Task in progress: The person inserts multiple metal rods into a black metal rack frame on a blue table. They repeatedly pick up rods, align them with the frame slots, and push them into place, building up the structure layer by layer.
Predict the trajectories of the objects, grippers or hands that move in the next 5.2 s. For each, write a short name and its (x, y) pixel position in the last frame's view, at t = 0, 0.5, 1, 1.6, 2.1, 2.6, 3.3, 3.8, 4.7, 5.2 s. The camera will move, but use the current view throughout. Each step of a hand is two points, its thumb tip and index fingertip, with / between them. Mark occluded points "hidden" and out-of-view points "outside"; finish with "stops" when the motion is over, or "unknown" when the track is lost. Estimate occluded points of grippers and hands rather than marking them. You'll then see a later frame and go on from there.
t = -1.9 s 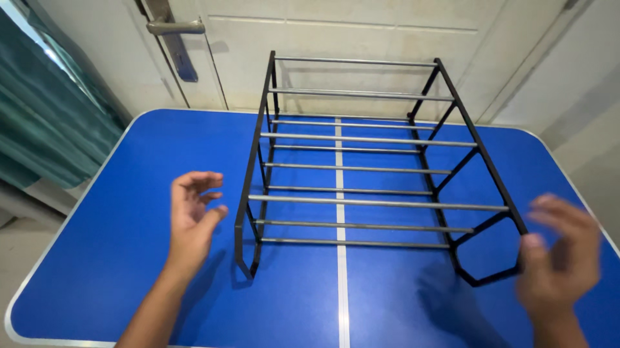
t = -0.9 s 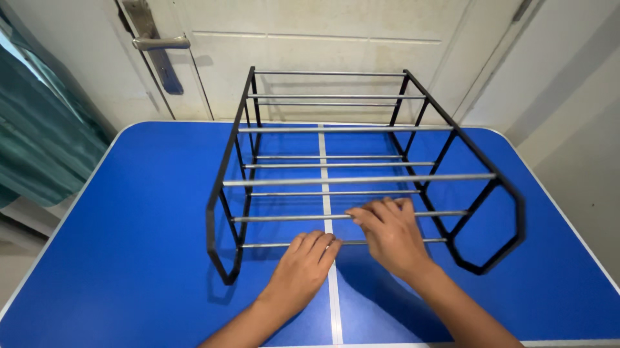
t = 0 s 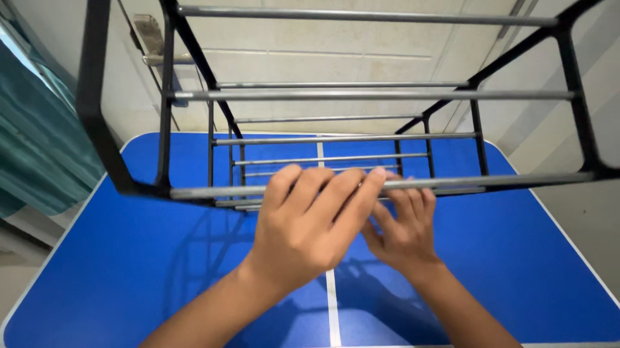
black metal rack frame: (344, 121) (341, 104) (340, 93) (328, 82) (328, 82) (328, 82) (328, 82) (331, 87) (339, 93) (344, 124)
silver metal rod: (368, 16) outside outside outside outside outside outside outside outside (395, 40)
silver metal rod: (373, 95) (359, 31) outside outside outside outside outside outside (360, 33) (384, 124)
left hand: (357, 199)/(375, 165) (357, 218)/(364, 212) (310, 191)/(318, 163) (299, 213)/(299, 181) (288, 194)/(276, 165) (297, 224)/(289, 200) (294, 220)/(297, 195) (298, 187)/(297, 156) (330, 168)/(334, 149) (324, 205)/(334, 188)
right hand: (364, 212)/(368, 195) (363, 162)/(352, 150) (347, 137)/(348, 107) (327, 209)/(326, 180) (328, 204)/(330, 175) (331, 238)/(330, 209) (328, 223)/(324, 203) (341, 177)/(336, 155) (349, 205)/(333, 192) (375, 207)/(376, 191)

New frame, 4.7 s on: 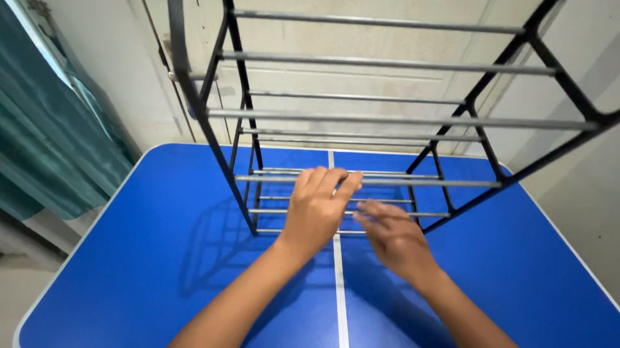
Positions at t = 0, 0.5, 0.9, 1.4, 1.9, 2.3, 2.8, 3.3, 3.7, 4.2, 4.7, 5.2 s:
black metal rack frame: (368, 121) (378, 152) (362, 175) (350, 191) (346, 189) (327, 175) (336, 181) (341, 181) (346, 183) (354, 185) stops
silver metal rod: (378, 22) (419, 69) (381, 134) (373, 216) (367, 224) (354, 218) (356, 226) (356, 224) (361, 226) (370, 223) (369, 221) (370, 230)
silver metal rod: (387, 64) (414, 152) (370, 194) (354, 242) (343, 242) (333, 233) (344, 238) (351, 240) (357, 243) (363, 244) (364, 247) (361, 252)
left hand: (355, 192)/(360, 174) (348, 230)/(359, 213) (349, 280)/(354, 261) (311, 252)/(320, 239) (333, 282)/(332, 273) (256, 234)/(235, 195) (263, 270)/(263, 235) (262, 271)/(263, 240) (260, 270)/(262, 241) (259, 270)/(260, 240) (258, 268)/(259, 241) (254, 261)/(252, 228)
right hand: (369, 229)/(355, 215) (406, 235)/(408, 220) (375, 253)/(357, 232) (351, 270)/(342, 259) (343, 236)/(335, 217) (337, 229)/(333, 213) (269, 237)/(270, 221) (267, 236)/(273, 226) (265, 238)/(278, 228) (271, 234)/(277, 226) (271, 228)/(273, 220) (343, 207)/(343, 184)

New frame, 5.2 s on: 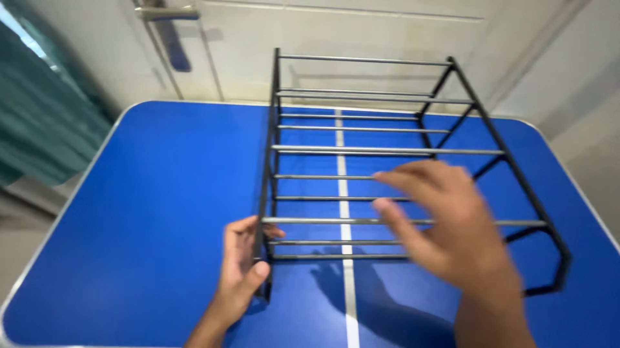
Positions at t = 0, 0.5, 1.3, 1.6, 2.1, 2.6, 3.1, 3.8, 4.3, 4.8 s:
silver metal rod: (403, 222) (406, 223) (396, 221) (389, 215) (378, 215) (339, 209) (380, 220) (182, 173) (179, 199) (191, 195)
silver metal rod: (387, 243) (378, 242) (378, 242) (376, 243) (370, 243) (384, 243) stops
left hand: (267, 264)/(260, 218) (302, 232)/(252, 196) (450, 230)/(467, 217) (446, 231)/(457, 221) (457, 227)/(447, 224) (427, 211)/(423, 202) (417, 240)/(437, 213) (188, 170)/(184, 166) (187, 184)/(182, 182) (195, 184)/(186, 179)
right hand: (381, 208)/(382, 178) (588, 200)/(598, 170) (519, 173)/(527, 151) (511, 175)/(514, 157) (510, 177)/(513, 160) (541, 175)/(544, 149) (469, 232)/(460, 208) (398, 238)/(398, 230) (348, 252)/(342, 244) (337, 250)/(333, 243)

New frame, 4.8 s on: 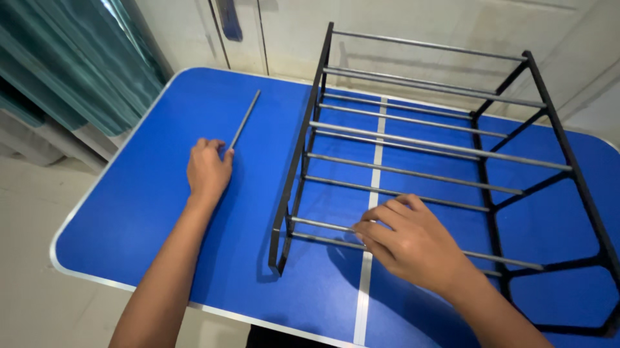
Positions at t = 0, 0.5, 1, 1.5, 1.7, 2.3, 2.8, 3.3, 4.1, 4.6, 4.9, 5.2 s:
black metal rack frame: (421, 164) (421, 164) (418, 158) (417, 160) (419, 157) (424, 163) (410, 173) (410, 173) (415, 172) (444, 170) (437, 173) (431, 171)
silver metal rod: (415, 243) (415, 243) (404, 236) (401, 237) (400, 234) (412, 237) (410, 244) (413, 244) (408, 238) (440, 229) (427, 226) (420, 220)
left hand: (231, 151)/(223, 145) (289, 194)/(293, 185) (304, 218)/(305, 218) (304, 220)/(309, 217) (301, 216)/(308, 218) (297, 209)/(308, 206) (234, 159)/(239, 157) (413, 253)/(441, 237) (420, 247)/(425, 238) (433, 252)/(460, 231) (424, 244)/(453, 220) (421, 235)/(445, 217)
right hand: (360, 241)/(357, 233) (338, 239)/(335, 219) (297, 225)/(304, 216) (296, 224)/(310, 221) (299, 228)/(312, 220) (330, 226)/(338, 192) outside (593, 221)/(587, 176) (579, 219)/(577, 174) outside/(619, 172) (607, 211)/(612, 175) (599, 227)/(594, 180)

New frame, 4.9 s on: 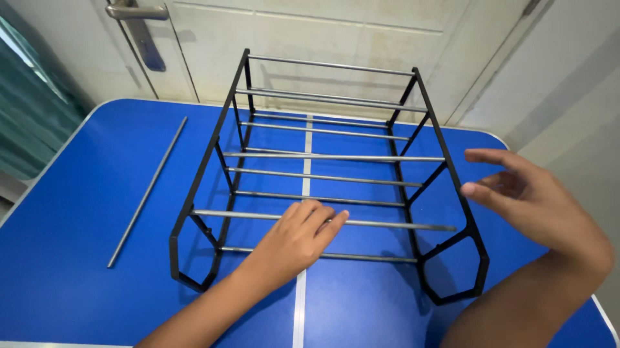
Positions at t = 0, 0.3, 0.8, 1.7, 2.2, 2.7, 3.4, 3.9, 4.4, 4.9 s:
silver metal rod: (325, 220) (319, 217) (316, 217) (257, 179) (292, 136) (327, 149) (407, 168) (358, 199) (282, 158) (299, 145)
left hand: (324, 238)/(344, 212) (322, 229)/(337, 210) (317, 233)/(336, 209) (317, 159)/(307, 152) (296, 135)/(289, 129) (316, 149)/(311, 142) (330, 154)/(348, 169) (350, 181)/(350, 154) (308, 157)/(330, 153) (307, 139)/(330, 153)
right hand: (465, 189)/(470, 160) (463, 204)/(458, 165) (450, 205)/(447, 166) (401, 284)/(393, 230) (381, 245)/(379, 184) (386, 188)/(399, 163) (446, 169)/(423, 158) (354, 230)/(346, 205) (369, 201)/(375, 150) (404, 177)/(398, 162)

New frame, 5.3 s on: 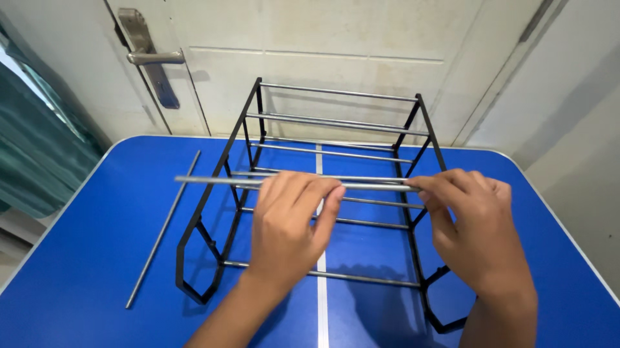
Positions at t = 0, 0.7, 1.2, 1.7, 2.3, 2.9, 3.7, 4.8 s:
black metal rack frame: (327, 193) (327, 193) (327, 193) (327, 193) (327, 193) (319, 177) (304, 174) (328, 180)
silver metal rod: (339, 185) (141, 171) (144, 218) (166, 214) stops
left hand: (341, 192)/(334, 186) (139, 175)/(136, 169) (145, 212)/(142, 212) (172, 210)/(163, 208) (193, 211)/(185, 199) (241, 262)/(242, 248) (246, 253)/(247, 246) (245, 265)/(241, 250)
right hand: (424, 195)/(411, 184) (347, 253)/(340, 218) (300, 300)/(288, 259) (299, 290)/(289, 254) (282, 273)/(276, 259) (300, 267)/(300, 258) (247, 262)/(256, 263) (275, 239)/(275, 227)

